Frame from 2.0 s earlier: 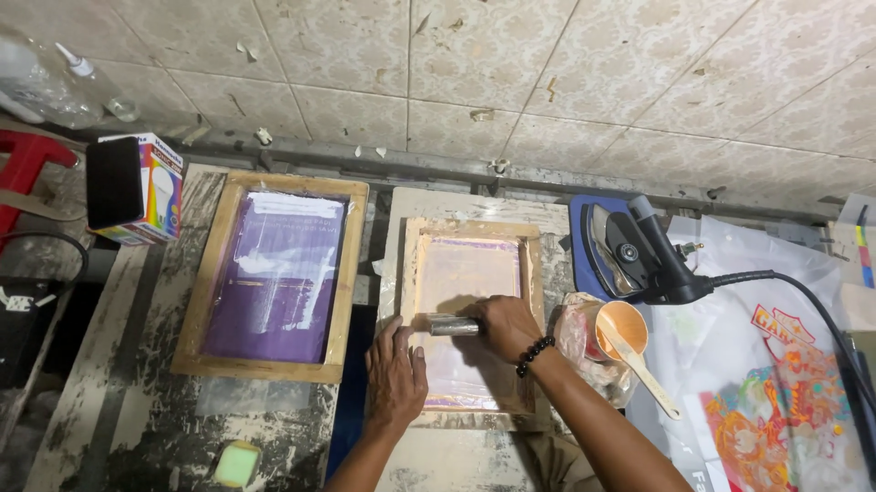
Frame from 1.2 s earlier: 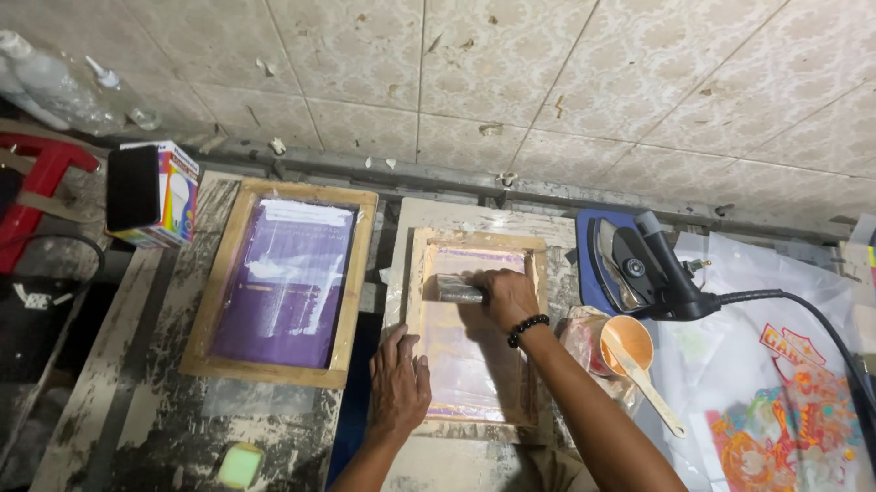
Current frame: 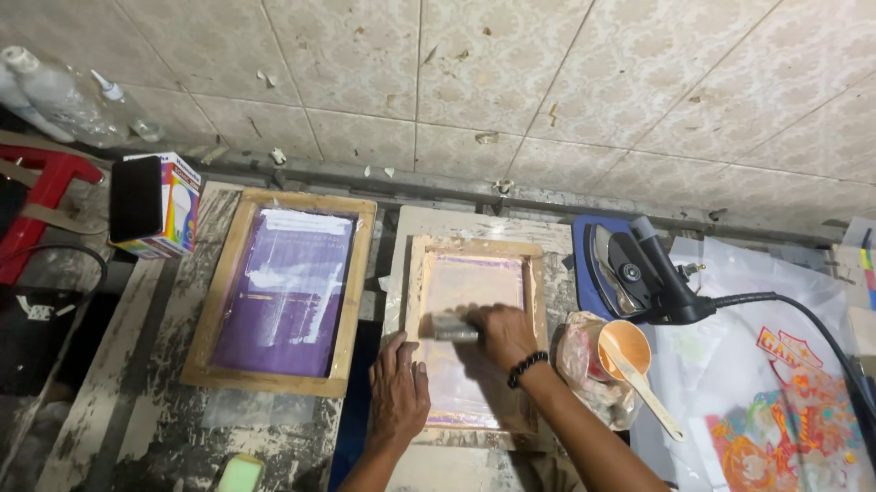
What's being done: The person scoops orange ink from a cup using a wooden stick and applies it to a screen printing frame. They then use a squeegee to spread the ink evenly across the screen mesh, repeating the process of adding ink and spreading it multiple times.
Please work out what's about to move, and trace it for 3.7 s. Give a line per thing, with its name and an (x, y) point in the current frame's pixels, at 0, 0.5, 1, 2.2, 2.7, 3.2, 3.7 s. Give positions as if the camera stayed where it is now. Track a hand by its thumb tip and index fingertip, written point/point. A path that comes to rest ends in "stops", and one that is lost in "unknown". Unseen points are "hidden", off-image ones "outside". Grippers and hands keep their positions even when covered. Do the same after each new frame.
small metal-handled squeegee: (458, 328) (458, 333) (462, 287) (466, 288) (461, 302) (462, 283) (455, 355)
right hand: (468, 326)/(467, 318) (469, 339)/(456, 321) (477, 284)/(470, 281) (481, 283)/(474, 281) (476, 307)/(463, 294) (486, 288)/(468, 276) (466, 347)/(462, 346)

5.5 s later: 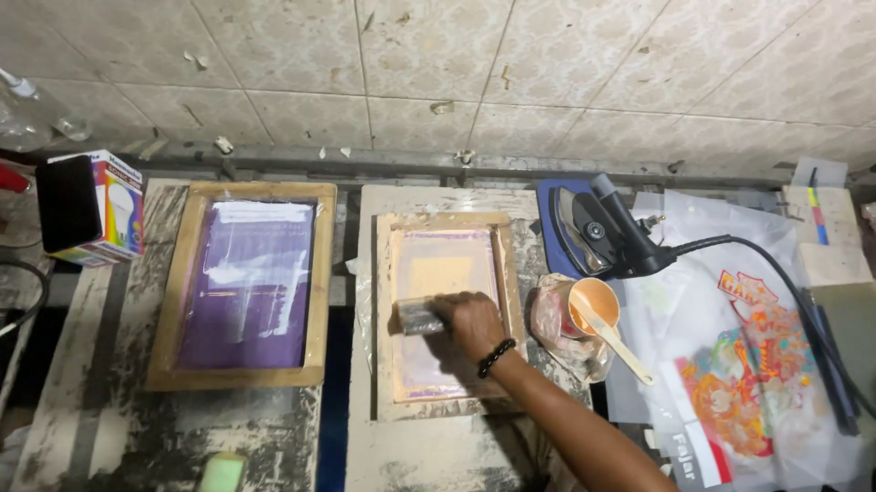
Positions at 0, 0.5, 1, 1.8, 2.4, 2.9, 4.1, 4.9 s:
small metal-handled squeegee: (427, 314) (431, 294) (439, 288) (442, 328) (439, 287) (438, 330) (441, 331) (440, 242)
right hand: (447, 314)/(442, 308) (453, 292)/(452, 296) (450, 295)/(442, 283) (451, 321)/(454, 325) (459, 282)/(445, 278) (453, 327)/(447, 322) (457, 327)/(453, 328) (463, 242)/(451, 239)

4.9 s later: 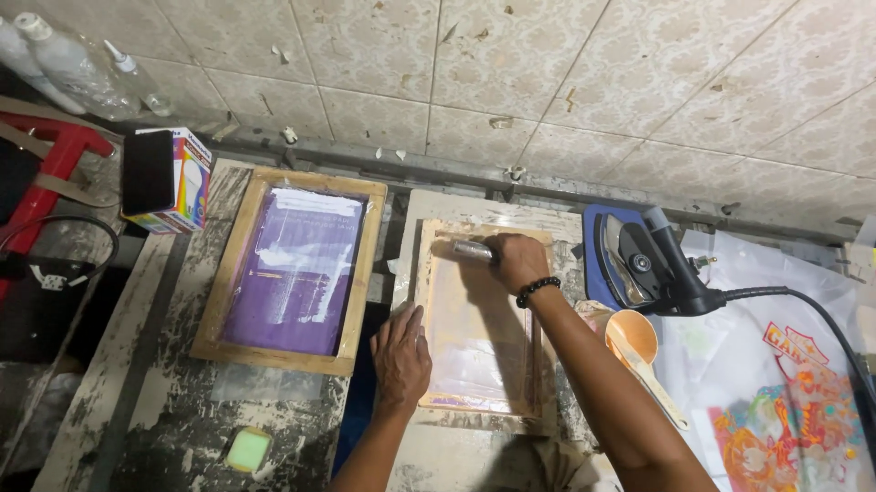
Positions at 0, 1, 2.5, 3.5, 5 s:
small metal-handled squeegee: (476, 250) (468, 293) (477, 295) (472, 310) (475, 313)
right hand: (498, 253)/(487, 249) (480, 303)/(473, 289) (499, 296)/(483, 284) (484, 322)/(474, 299) (494, 308)/(485, 304)

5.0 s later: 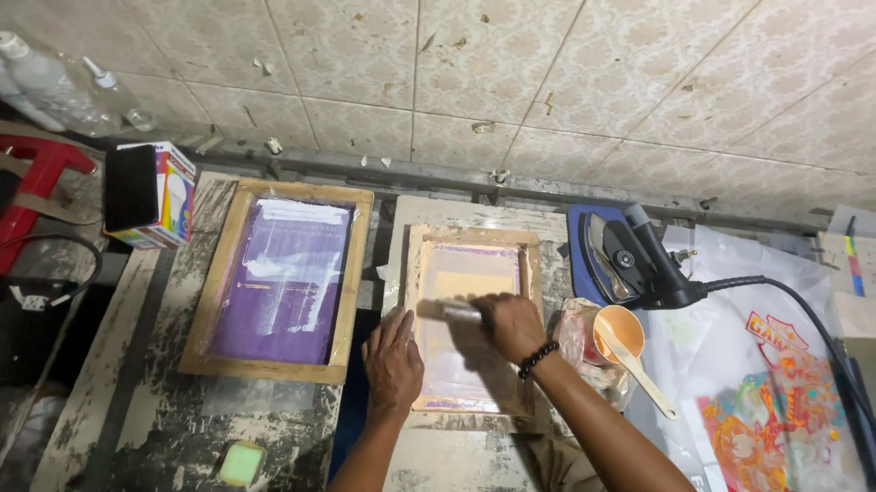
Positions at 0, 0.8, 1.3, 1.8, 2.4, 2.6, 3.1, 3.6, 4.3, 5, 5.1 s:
small metal-handled squeegee: (465, 313) (464, 299) (470, 284) (458, 344) (463, 334) (470, 266) (458, 339) (468, 348) (463, 291) (467, 269) (465, 283)
right hand: (484, 307)/(475, 304) (485, 298)/(472, 297) (492, 282)/(476, 277) (466, 336)/(467, 335) (478, 319)/(464, 313) (492, 269)/(478, 262) (478, 342)/(473, 343) (482, 363)/(483, 352) (478, 308)/(470, 284) (490, 277)/(476, 263) (473, 296)/(469, 273)

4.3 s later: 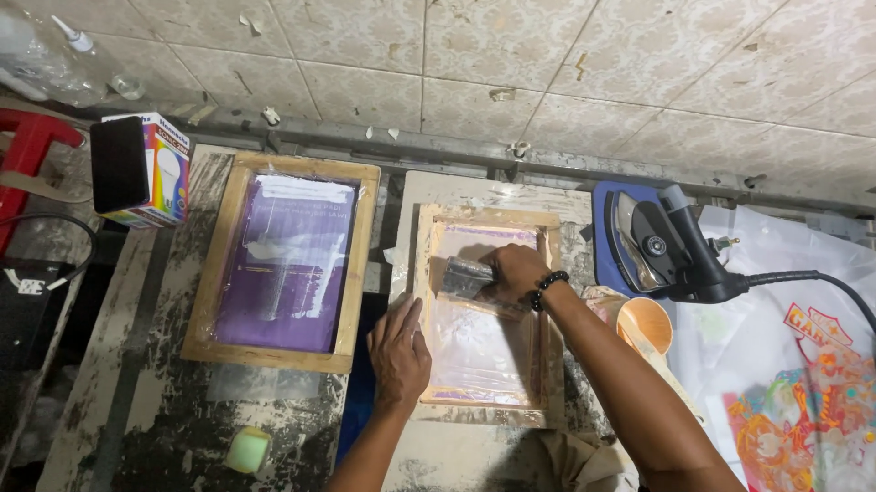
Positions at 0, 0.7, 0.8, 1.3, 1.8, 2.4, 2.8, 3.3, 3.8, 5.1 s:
small metal-handled squeegee: (472, 280) (476, 259) (474, 273) (473, 251) (467, 333) (475, 271) (468, 310) (474, 292) (478, 248) (474, 260)
right hand: (487, 299)/(479, 272) (502, 267)/(486, 252) (483, 286)/(479, 262) (493, 255)/(485, 250) (481, 325)/(481, 326) (497, 258)/(488, 265) (480, 307)/(481, 305) (489, 307)/(475, 280) (489, 251)/(489, 251) (490, 266)/(488, 262)

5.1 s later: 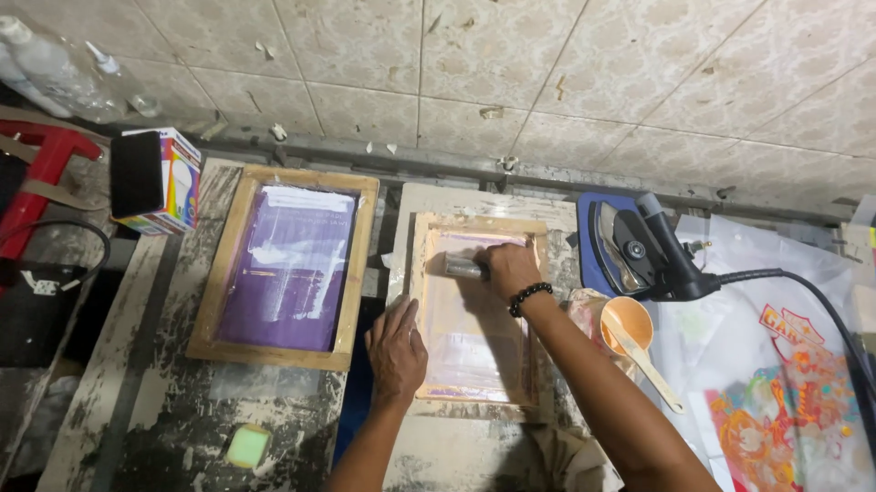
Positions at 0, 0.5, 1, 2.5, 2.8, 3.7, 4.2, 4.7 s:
small metal-handled squeegee: (468, 267) (469, 284) (475, 265) (470, 269) (469, 344) (476, 257) (474, 324) (470, 295)
right hand: (484, 272)/(481, 269) (489, 292)/(479, 283) (492, 260)/(486, 265) (482, 276)/(485, 277) (480, 341)/(485, 345) (490, 261)/(483, 249) (485, 325)/(491, 325) (484, 290)/(485, 292)

